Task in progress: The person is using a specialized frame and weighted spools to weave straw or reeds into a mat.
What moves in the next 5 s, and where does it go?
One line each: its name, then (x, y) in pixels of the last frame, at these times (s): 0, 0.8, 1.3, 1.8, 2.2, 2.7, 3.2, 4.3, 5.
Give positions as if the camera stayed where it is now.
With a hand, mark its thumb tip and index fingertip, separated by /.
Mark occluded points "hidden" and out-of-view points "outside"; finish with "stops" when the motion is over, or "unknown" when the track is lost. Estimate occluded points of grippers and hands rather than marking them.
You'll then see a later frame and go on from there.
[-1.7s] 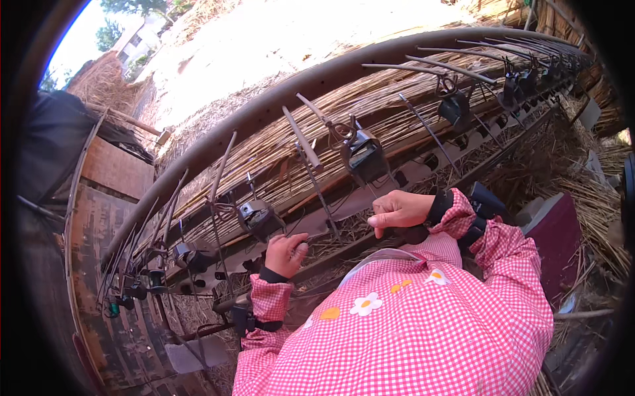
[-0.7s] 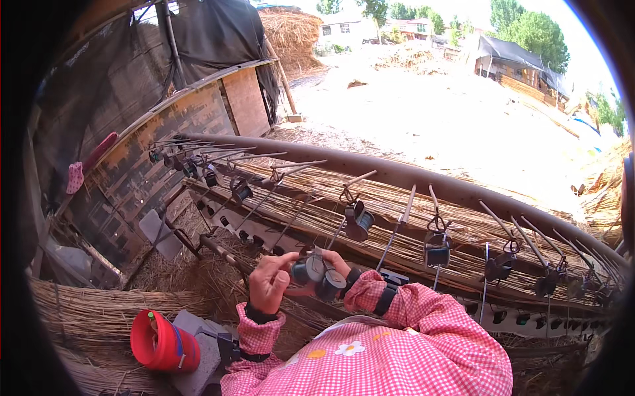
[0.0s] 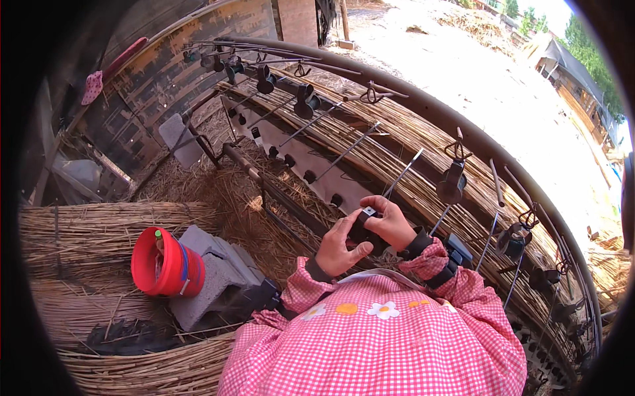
dark twine spool in metal bracket: (363, 225) (379, 196) (412, 147) (355, 212) (293, 219) (404, 170) (386, 137) (370, 125) (370, 125)
dark twine spool with hook: (378, 243) (406, 188) hidden hidden hidden (392, 187) hidden hidden hidden
green twine spool in metal bracket: (451, 183) (451, 183) (451, 183) (451, 183) (451, 183) (451, 183) (451, 183) (451, 183) (439, 248)
left hand: (374, 240)/(364, 213) (366, 190)/(363, 189) (415, 159)/(409, 121) (363, 218)/(365, 191) (256, 231)/(272, 174) (362, 186)/(364, 181) (397, 155)/(387, 117) (395, 182)/(418, 167) (366, 180)/(375, 182)
right hand: (369, 223)/(364, 204) (402, 161)/(381, 172) (414, 144)/(401, 143) (434, 143)/(437, 144) (367, 196)/(335, 197) (403, 162)/(388, 166) (399, 145)/(383, 147) (402, 207)/(394, 205) (433, 212)/(417, 205)

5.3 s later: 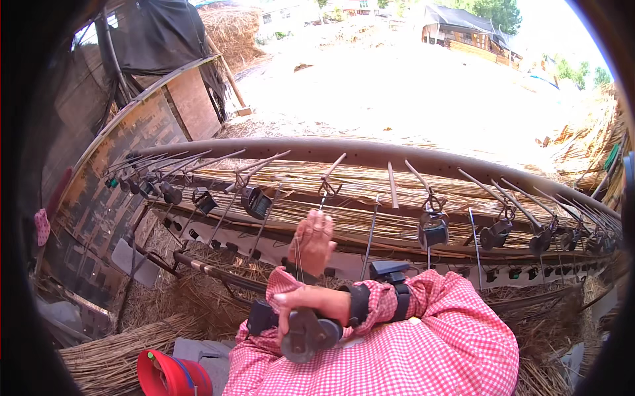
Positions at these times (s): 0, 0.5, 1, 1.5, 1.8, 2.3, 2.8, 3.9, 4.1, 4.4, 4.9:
green twine spool in metal bracket: (322, 332) (361, 191) (340, 267) (304, 322) (348, 335) (357, 200) (340, 245) (320, 222) (330, 210) (345, 209) (345, 209)
dark twine spool with hook: (299, 343) (376, 190) (352, 227) (296, 307) (324, 345) (372, 198) hidden (367, 291) hidden hidden hidden
dark twine spool with hook: hidden hidden hidden hidden hidden hidden hidden hidden hidden (402, 330) (418, 326)
left hand: (337, 247)/(334, 232) (354, 202)/(346, 182) (347, 280)/(347, 250) (245, 317)/(255, 273) (343, 252)/(349, 232) (346, 198)/(337, 184) (344, 250)/(339, 227) (347, 263)/(330, 224) (305, 226)/(333, 216) (365, 260)/(349, 239) (340, 256)/(331, 259)
right hand: (290, 284)/(288, 317) (373, 195)/(364, 192) (372, 197)/(375, 198) (322, 287)/(307, 297) (325, 310)/(316, 329) (374, 202)/(366, 197) (368, 209)/(367, 207) (379, 272)/(376, 276) (379, 291)/(377, 295) (397, 301)/(389, 315) (410, 298)/(404, 307)

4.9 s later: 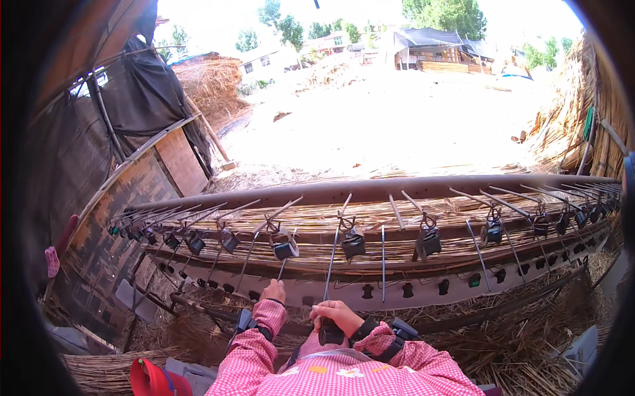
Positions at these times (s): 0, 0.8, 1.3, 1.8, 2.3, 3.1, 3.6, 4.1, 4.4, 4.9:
twine spool with white rim: (285, 247) (285, 247) (289, 242) (343, 300) (311, 301) (310, 235) (318, 228) (295, 244) (303, 308) (299, 321)
dark twine spool with hook: (330, 334) hidden hidden (356, 297) (336, 311) (321, 223) hidden hidden hidden hidden
left hand: (283, 282)/(278, 285) (283, 288)/(282, 293) (262, 261)/(280, 242) (308, 291)/(314, 290) (307, 284)/(298, 272) (308, 237)/(297, 232) (327, 240)/(316, 223) (310, 251)/(291, 242) (313, 320)/(299, 306) (306, 330)/(277, 322)
right hand: (317, 307)/(315, 317) (300, 319)/(301, 319) (312, 316)/(310, 318) (342, 275)/(326, 276) (309, 276)/(303, 298) (312, 235)/(309, 237) (322, 243)/(318, 247) (312, 256)/(312, 256) (331, 232)/(333, 228) (275, 276)/(262, 303)

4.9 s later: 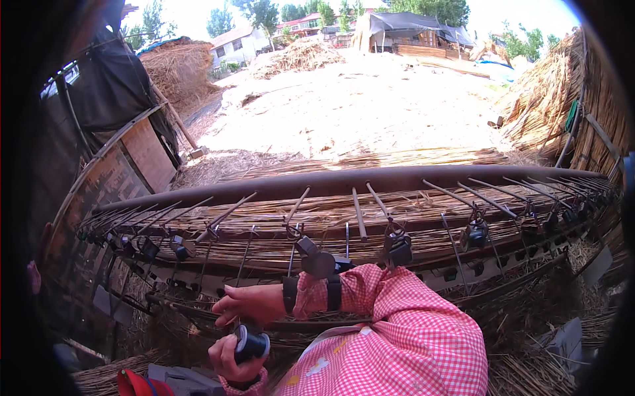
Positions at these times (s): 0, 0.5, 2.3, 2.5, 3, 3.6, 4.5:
twine spool with white rim: (251, 345) (216, 308) (283, 229) (288, 233) (277, 232) (275, 271) (231, 252)
left hand: (267, 344)/(235, 338) (238, 308)/(207, 306) (267, 243)/(263, 221) (260, 242)/(262, 225) (291, 240)/(266, 215) (280, 277)/(269, 256) (230, 262)/(208, 254)
right hand: (228, 288)/(220, 315) (270, 268)/(276, 263) (300, 217)/(292, 216) (301, 222)/(293, 218) (290, 231)/(280, 231) (288, 232)/(285, 228) (324, 256)/(324, 259)

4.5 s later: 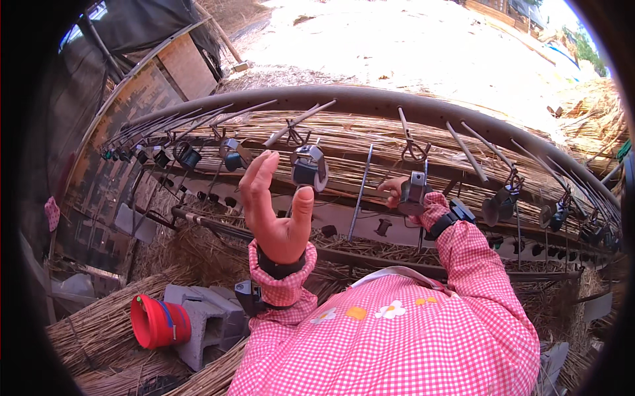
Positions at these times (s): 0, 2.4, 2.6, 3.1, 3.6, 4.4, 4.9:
black twine spool in metal bracket: (414, 193) (397, 175) (416, 188) (468, 260) (409, 213) (368, 180) (292, 286)
dark twine spool with hook: hidden (419, 295) (423, 293) (440, 263) (430, 195) hidden hidden
left hand: (311, 178)/(281, 165) (412, 191)/(387, 174) (426, 184)/(420, 176) (396, 241)/(387, 213) (387, 222)/(382, 214) (377, 193)/(371, 164) (298, 299)/(277, 258)
right hand: (384, 187)/(383, 190) (419, 236)/(415, 256) (417, 260)/(407, 269) (467, 227)/(458, 224) (419, 171)/(402, 193) (385, 173)/(386, 175) (375, 211)/(367, 222)

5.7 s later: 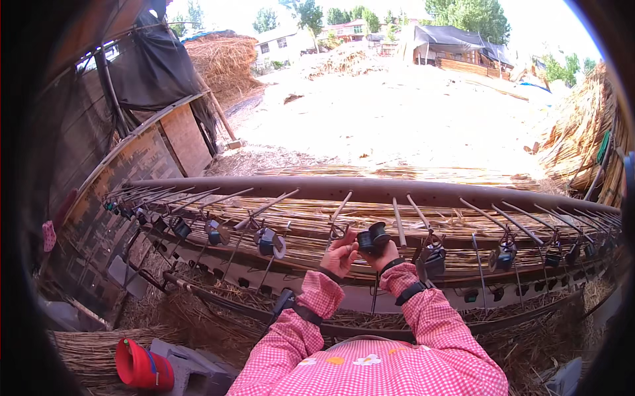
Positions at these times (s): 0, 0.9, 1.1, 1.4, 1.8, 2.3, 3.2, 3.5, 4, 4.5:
black twine spool in metal bracket: (368, 241) (338, 217) (339, 259) (335, 228) (334, 256) (341, 253) stops
twine spool with blue-gray rim: (431, 260) (431, 260) (431, 260) (431, 260) (431, 260) (456, 263) (467, 304) (437, 214) (431, 236) (398, 329)
dark twine spool with hook: hidden hidden hidden hidden (388, 329) (445, 327) (443, 313) hidden hidden hidden
left hand: (352, 247)/(354, 236) (351, 224)/(319, 200) (352, 257)/(324, 234) (361, 240)/(332, 218) (333, 272)/(339, 252) (442, 251)/(449, 245) (392, 279)/(386, 279) (421, 237)/(419, 218) (438, 246)/(423, 220) (398, 334)/(396, 313)
right hand: (372, 240)/(366, 236) (371, 261)/(369, 257) (384, 260)/(382, 255) (400, 257)/(410, 253) (394, 303)/(392, 309) (437, 292)/(424, 307) (448, 264)/(439, 293) (429, 222)/(427, 211) (422, 244)/(411, 238) (413, 224)/(415, 222)

